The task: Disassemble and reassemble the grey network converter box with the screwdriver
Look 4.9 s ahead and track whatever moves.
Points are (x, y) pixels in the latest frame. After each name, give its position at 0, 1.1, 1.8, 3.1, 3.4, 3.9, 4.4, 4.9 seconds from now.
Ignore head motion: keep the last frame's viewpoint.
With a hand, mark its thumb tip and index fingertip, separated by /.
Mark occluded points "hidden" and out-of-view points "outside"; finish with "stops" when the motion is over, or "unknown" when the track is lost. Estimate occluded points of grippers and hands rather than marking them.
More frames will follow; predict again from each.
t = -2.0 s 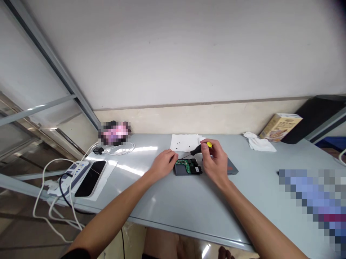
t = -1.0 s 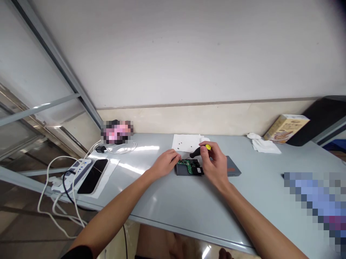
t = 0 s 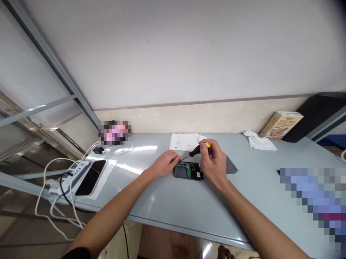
black and yellow screwdriver: (196, 150) (195, 151) (183, 143) (189, 148) stops
right hand: (201, 144)/(199, 146) (201, 144)/(199, 147) (185, 136)/(181, 132) (186, 144)/(186, 139) (190, 144)/(188, 135) (190, 144)/(190, 133) (192, 147)/(191, 135) (191, 147)/(192, 134)

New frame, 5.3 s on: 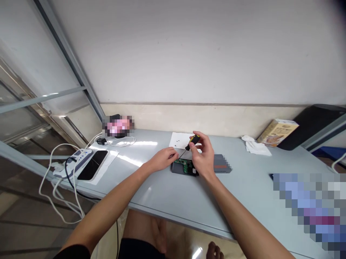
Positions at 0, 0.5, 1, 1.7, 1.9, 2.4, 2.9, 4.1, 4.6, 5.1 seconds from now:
black and yellow screwdriver: (189, 145) (190, 145) (191, 144) (192, 144) (190, 145) (191, 145) (191, 145) (181, 142) (186, 143) (189, 144)
right hand: (191, 142)/(193, 133) (191, 142)/(193, 134) (193, 140)/(198, 134) (190, 141)/(194, 133) (192, 141)/(195, 133) (191, 141)/(195, 134) (189, 141)/(193, 133) (180, 134)/(178, 128) (186, 134)/(186, 128) (190, 137)/(192, 130)

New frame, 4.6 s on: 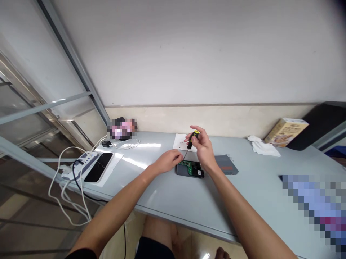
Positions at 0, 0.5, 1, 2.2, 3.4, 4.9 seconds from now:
right hand: (190, 135)/(190, 129) (194, 139)/(196, 131) (193, 139)/(194, 132) (194, 140)/(196, 132) stops

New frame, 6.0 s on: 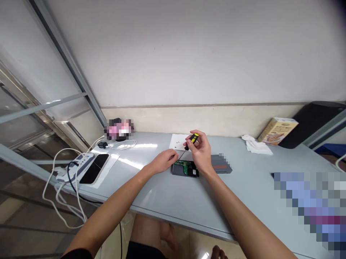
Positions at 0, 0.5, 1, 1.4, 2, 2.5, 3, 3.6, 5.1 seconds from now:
right hand: (187, 140)/(191, 133) (187, 140)/(191, 134) (187, 140)/(191, 133) (188, 139)/(192, 133) (185, 140)/(189, 136) (194, 134)/(192, 138) (191, 136)/(198, 139) (190, 137)/(192, 130) (182, 143)/(187, 131)

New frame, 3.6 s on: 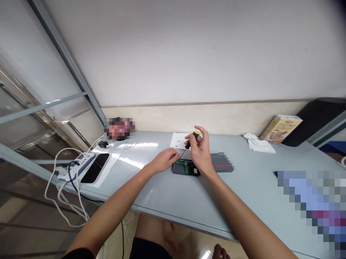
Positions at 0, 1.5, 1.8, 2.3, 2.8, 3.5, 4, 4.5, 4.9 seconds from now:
right hand: (190, 136)/(192, 128) (182, 142)/(187, 130) stops

